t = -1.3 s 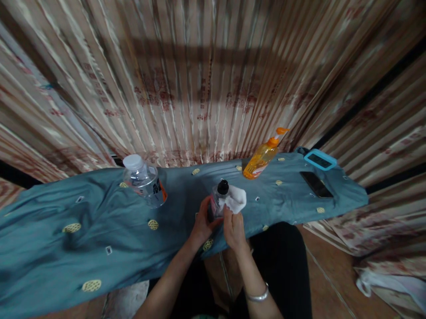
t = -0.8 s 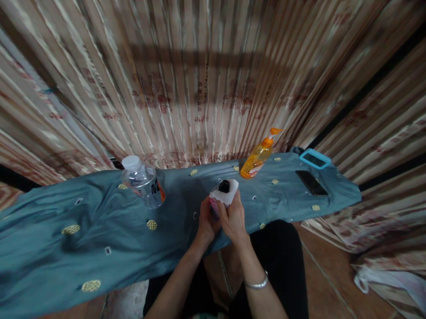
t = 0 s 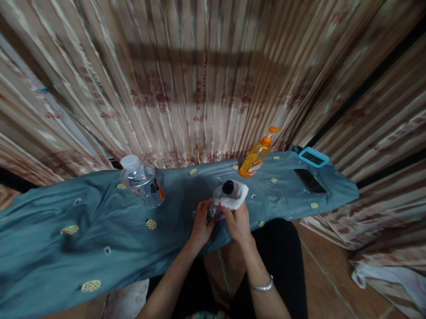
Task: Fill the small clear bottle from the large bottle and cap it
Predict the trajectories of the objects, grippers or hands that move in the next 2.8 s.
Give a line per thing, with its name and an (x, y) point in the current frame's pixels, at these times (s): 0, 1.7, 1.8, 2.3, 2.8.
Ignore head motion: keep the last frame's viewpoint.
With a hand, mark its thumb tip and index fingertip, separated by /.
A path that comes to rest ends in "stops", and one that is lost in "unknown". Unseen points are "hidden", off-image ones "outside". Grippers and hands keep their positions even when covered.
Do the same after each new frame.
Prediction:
small clear bottle with black cap and pink label: (222, 200) (208, 197) (210, 195) (229, 183) (258, 177)
white tissue: (236, 198) (222, 214) (220, 222) (230, 223) (230, 223)
left hand: (216, 216)/(214, 201) (216, 210)/(204, 198) (218, 205)/(205, 194) (233, 194)/(224, 182) (256, 187)/(251, 173)
right hand: (220, 203)/(227, 189) (215, 208)/(215, 206) (216, 211)/(216, 211) (229, 196)/(234, 186) (250, 183)/(255, 181)

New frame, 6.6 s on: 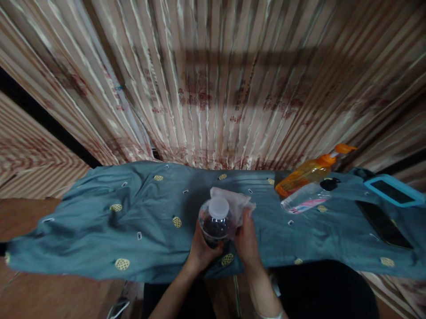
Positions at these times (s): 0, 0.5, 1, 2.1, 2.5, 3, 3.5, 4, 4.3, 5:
large clear bottle with white cap: (216, 222) (215, 220) (216, 217) (220, 224) (212, 215) (204, 223) (194, 207) (180, 190) stops
white tissue: (236, 204) (237, 225) hidden (244, 223) (231, 221) (227, 222) (248, 221) (252, 190) (227, 188) (264, 212)
left hand: (222, 241)/(209, 215) (229, 245)/(210, 214) (223, 240)/(209, 215) (228, 246)/(214, 220) (220, 240)/(205, 216) (220, 236)/(212, 224) (204, 226)/(192, 214) (193, 209)/(177, 199) stops
right hand: (241, 210)/(226, 203) (225, 236)/(222, 226) (223, 208)/(219, 205) (250, 229)/(243, 220) (224, 231)/(223, 221) (219, 240)/(220, 222) (256, 216)/(253, 213) (247, 192)/(253, 187) (223, 193)/(227, 185) (261, 220)/(263, 209)

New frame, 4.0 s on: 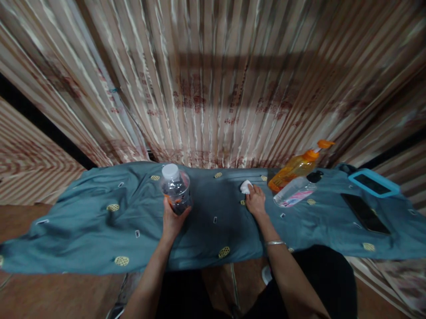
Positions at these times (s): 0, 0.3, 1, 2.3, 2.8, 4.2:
white tissue: (246, 187) (222, 185) (257, 206) (234, 216) (239, 227) (264, 219)
right hand: (241, 189)/(246, 184) (218, 191)/(222, 183) (255, 215)/(256, 204) (227, 230)/(228, 217) (239, 237)/(237, 224) (262, 229)/(263, 217)

